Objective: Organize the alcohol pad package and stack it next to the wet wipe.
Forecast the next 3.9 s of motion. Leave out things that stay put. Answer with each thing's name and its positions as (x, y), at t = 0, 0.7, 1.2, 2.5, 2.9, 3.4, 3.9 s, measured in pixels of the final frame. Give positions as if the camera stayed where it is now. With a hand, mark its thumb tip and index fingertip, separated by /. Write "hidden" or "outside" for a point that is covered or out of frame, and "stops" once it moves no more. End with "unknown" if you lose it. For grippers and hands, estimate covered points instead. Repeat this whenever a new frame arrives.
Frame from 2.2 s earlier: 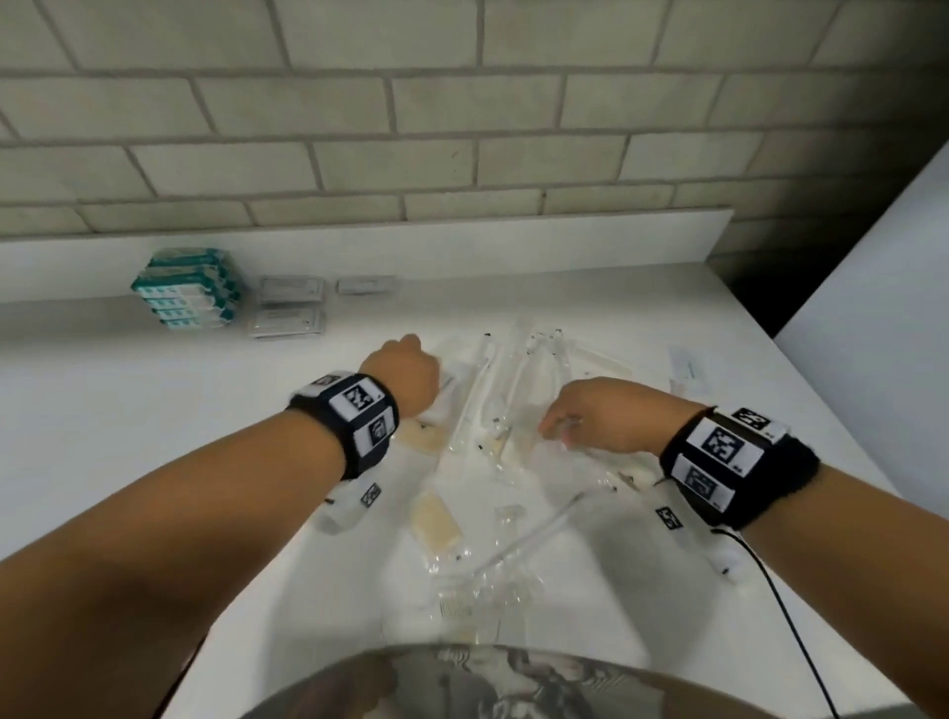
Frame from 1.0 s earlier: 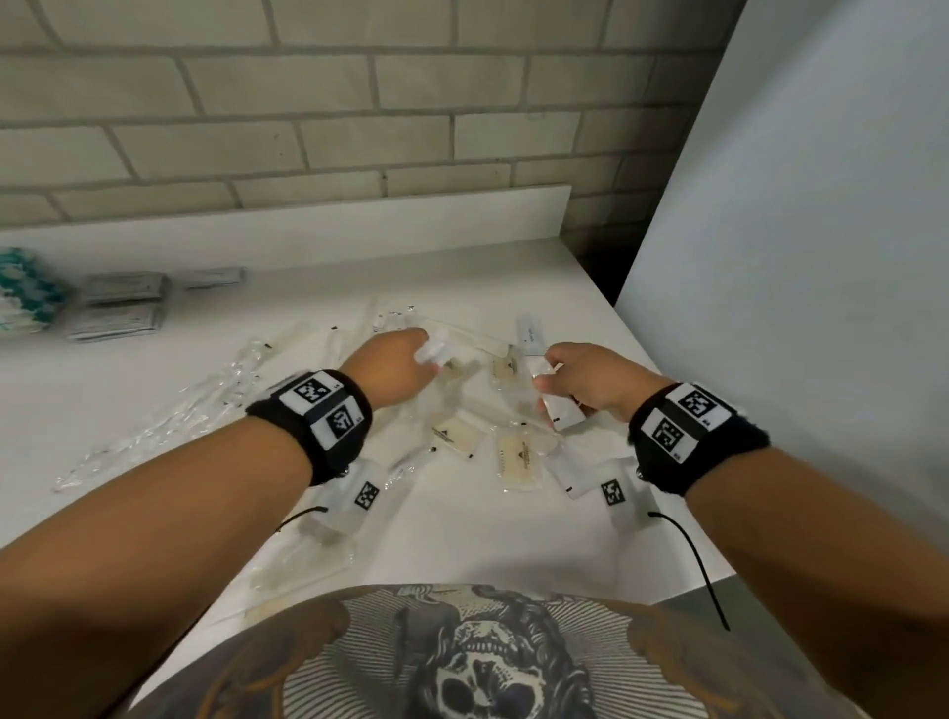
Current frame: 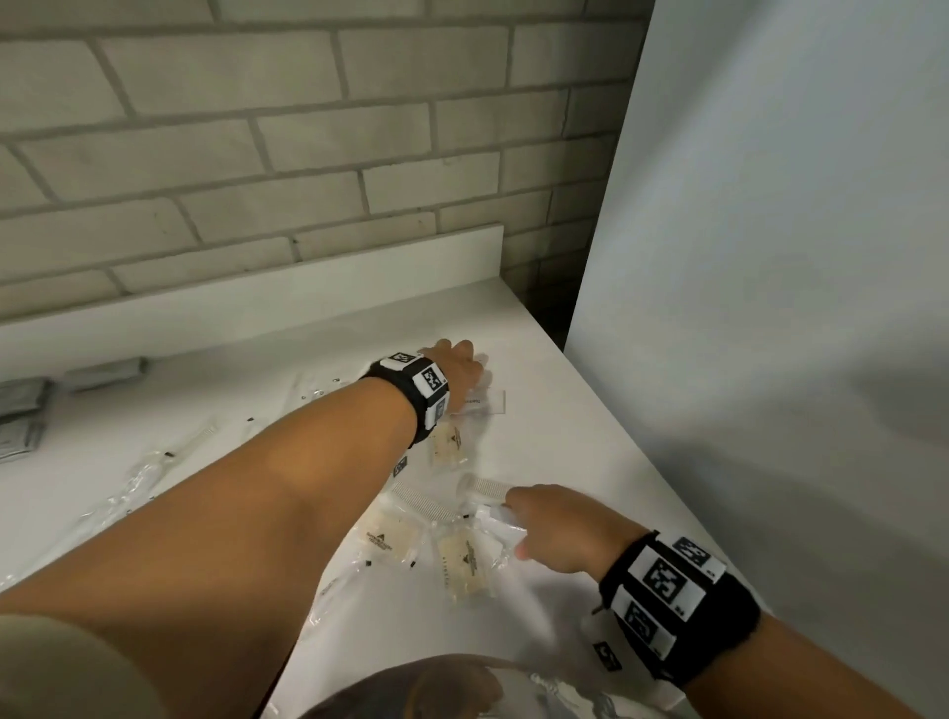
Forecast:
white alcohol pad packets: (444, 423) (421, 418) (231, 494) (92, 526) (86, 553) (70, 574) (79, 523)
white alcohol pad packet: (500, 531) (463, 418) (327, 439) (285, 448) (237, 475) (215, 492) (238, 484)
left hand: (459, 401)/(469, 379) (448, 415)/(454, 400) (275, 452)/(304, 436) (171, 498)/(200, 468) (219, 517)/(218, 479) (203, 519)/(193, 504) (175, 465)/(202, 442)
right hand: (516, 542)/(515, 520) (426, 443)/(444, 414) (332, 461)/(345, 453) (278, 461)/(286, 461) (227, 470)/(241, 459) (213, 489)/(167, 461) (194, 508)/(185, 457)

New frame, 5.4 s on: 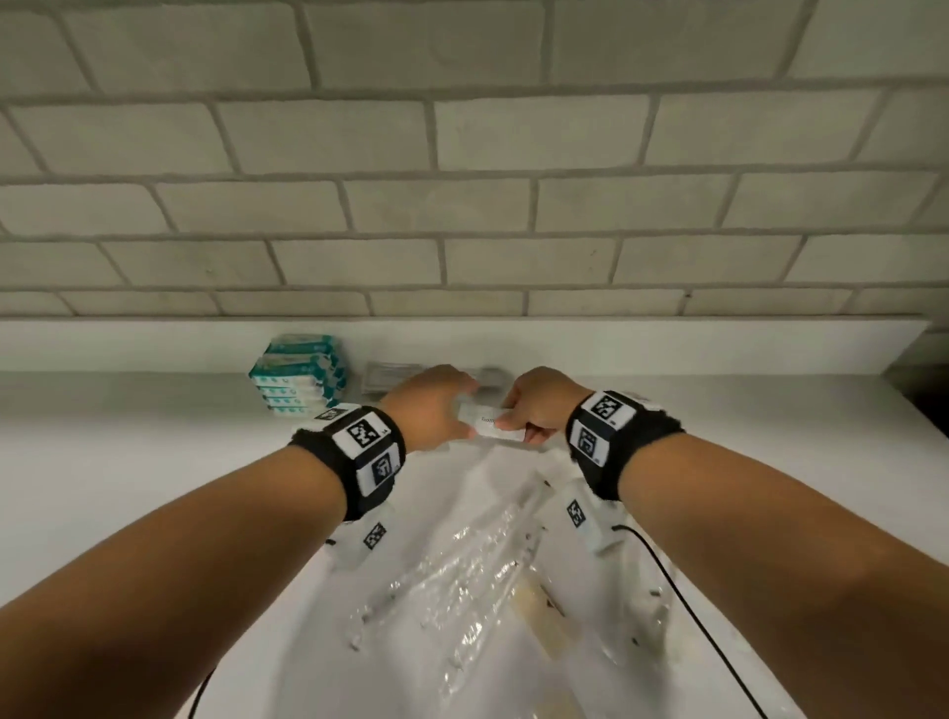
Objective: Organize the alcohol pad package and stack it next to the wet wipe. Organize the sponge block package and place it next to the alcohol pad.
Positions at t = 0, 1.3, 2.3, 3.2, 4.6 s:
white alcohol pad packets: (492, 424) (473, 407) stops
wrapped beige sponge blocks: hidden hidden (563, 615) outside hidden
left hand: (477, 429)/(478, 382) (468, 423)/(465, 397) (552, 604)/(567, 580) outside/(591, 690) (470, 651)/(460, 612)
right hand: (493, 422)/(505, 425) (482, 428)/(490, 405) (711, 627)/(694, 622) (731, 715)/(688, 642) outside

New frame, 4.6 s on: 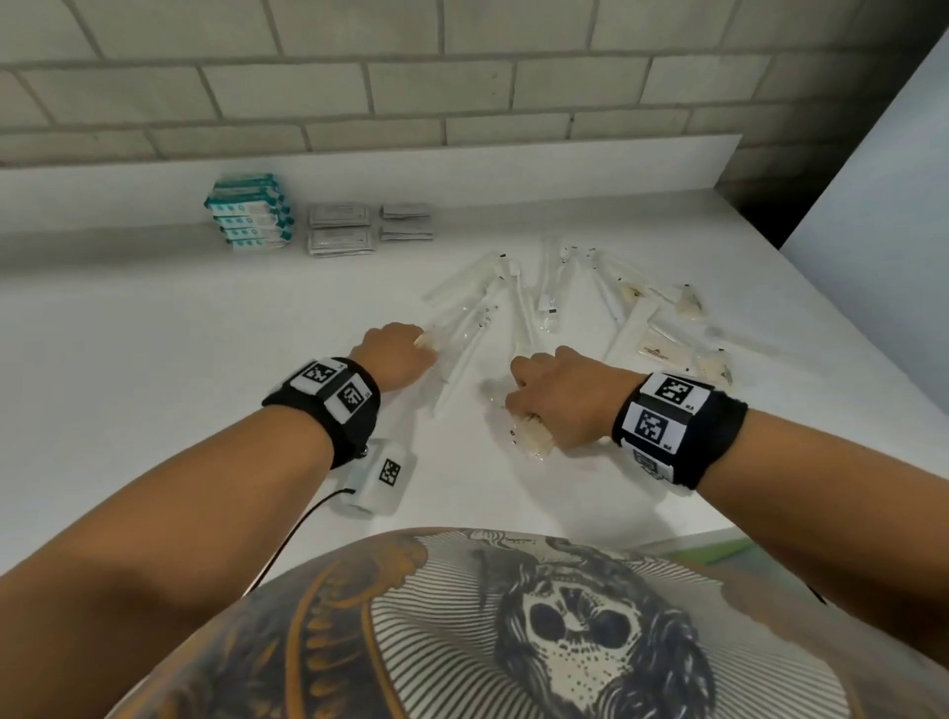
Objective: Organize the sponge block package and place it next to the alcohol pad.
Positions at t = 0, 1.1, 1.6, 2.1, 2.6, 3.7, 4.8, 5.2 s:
wrapped beige sponge blocks: hidden (543, 281) (525, 276) (378, 304) (330, 305) (306, 326) (318, 318) (305, 340)
wrapped beige sponge block: (534, 434) (609, 256) (564, 301) (470, 338) (387, 414) stops
wrapped beige sponge block: hidden hidden hidden hidden hidden hidden (348, 309) (399, 392)
left hand: (431, 350)/(421, 343) (551, 269)/(564, 272) (559, 300)/(540, 268) (386, 295)/(403, 290) (345, 299)/(365, 301) (326, 334)/(337, 314) (358, 330)/(369, 319) (319, 342)/(328, 323)
right hand: (563, 429)/(523, 420) (604, 274)/(622, 269) (557, 284)/(558, 277) (473, 304)/(472, 316) (369, 312)/(379, 317) (399, 369)/(396, 372) (366, 299)/(371, 297) (393, 364)/(400, 365)

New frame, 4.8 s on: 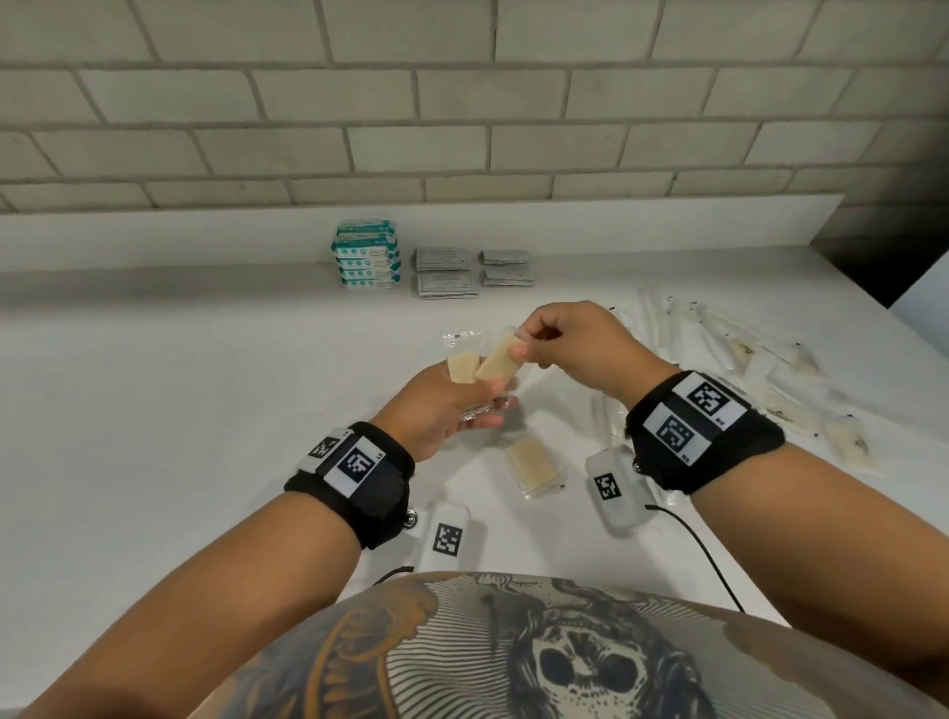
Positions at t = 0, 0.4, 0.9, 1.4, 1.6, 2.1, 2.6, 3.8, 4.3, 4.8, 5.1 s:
wrapped beige sponge blocks: (464, 366) (446, 386) (485, 390) (537, 464) (542, 468) (522, 427) (523, 427) (438, 322) stops
wrapped beige sponge block: (501, 360) (539, 443) (536, 461) hidden hidden hidden hidden hidden hidden hidden hidden
left hand: (503, 380)/(506, 368) (457, 388)/(465, 369) (494, 399)/(488, 388) (509, 448)/(506, 464) (519, 454)/(516, 465) (515, 448)/(502, 382) (515, 446)/(523, 395) (426, 326)/(423, 329) (549, 301)/(535, 304) (798, 408)/(791, 403) (802, 439)/(789, 410)
right hand: (514, 350)/(516, 348) (528, 414)/(535, 415) (489, 365)/(493, 367) (523, 410)/(547, 417) (525, 469)/(550, 472) (535, 450)/(537, 410) (539, 447)/(532, 425) (447, 322)/(456, 331) (623, 324)/(624, 332) (842, 459)/(860, 433) (852, 387)/(862, 397)

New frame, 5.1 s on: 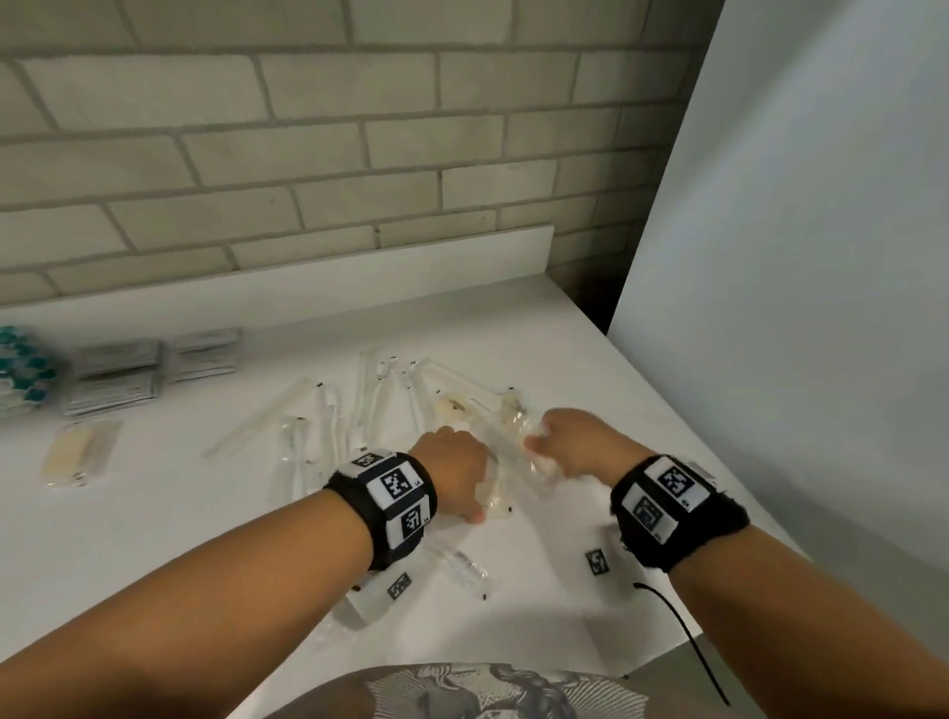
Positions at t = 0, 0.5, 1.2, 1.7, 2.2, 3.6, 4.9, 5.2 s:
wrapped beige sponge blocks: (491, 489) (474, 406) (486, 379) (482, 334) (347, 401) (18, 518) (26, 528) (28, 555)
wrapped beige sponge block: (513, 411) (512, 412) (545, 379) (529, 337) (406, 348) (143, 603) (122, 654) hidden
wrapped beige sponge block: hidden hidden hidden hidden hidden hidden (75, 552) (95, 667)
left hand: (486, 509)/(482, 473) (458, 405)/(465, 391) (495, 399)/(467, 373) (497, 324)/(513, 326) (362, 361)/(386, 372) (31, 495)/(55, 475) (65, 523)/(75, 510) (36, 539)/(53, 521)
right hand: (527, 441)/(543, 446) (514, 430)/(532, 410) (541, 403)/(551, 381) (516, 337)/(507, 331) (407, 365)/(424, 359) (136, 549)/(145, 565) (159, 484)/(164, 498) (166, 575)/(158, 589)

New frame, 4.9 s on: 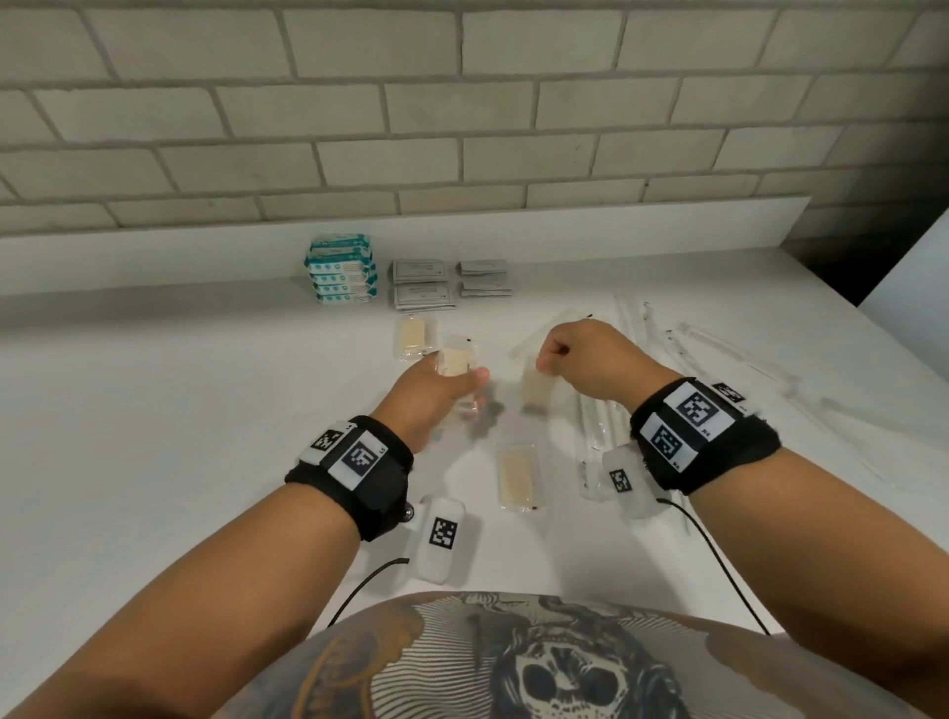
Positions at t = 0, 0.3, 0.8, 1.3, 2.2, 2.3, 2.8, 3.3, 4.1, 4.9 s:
wrapped beige sponge blocks: (458, 371) (458, 391) (450, 414) (454, 395) (466, 382) (477, 363) (500, 402) (525, 476) (495, 429) (490, 411)
wrapped beige sponge block: (537, 385) (521, 476) (522, 478) (522, 478) hidden hidden hidden hidden hidden hidden
wrapped beige sponge block: hidden hidden (498, 353) (495, 397) (525, 479) (525, 479) (525, 479) hidden hidden hidden
left hand: (487, 372)/(477, 367) (464, 380)/(465, 371) (462, 351)/(479, 378) (494, 371)/(486, 347) (437, 315)/(494, 332) (435, 314)/(491, 355) (501, 387)/(491, 364) (509, 456)/(500, 475) (500, 457)/(487, 398) (488, 421)/(487, 366)
right hand: (550, 357)/(549, 369) (531, 431)/(522, 441) (514, 356)/(525, 368) (504, 366)/(513, 366) (482, 385)/(491, 388) (500, 363)/(507, 371) (506, 366)/(511, 374) (515, 430)/(529, 422) (512, 448)/(492, 405) (499, 416)/(490, 411)

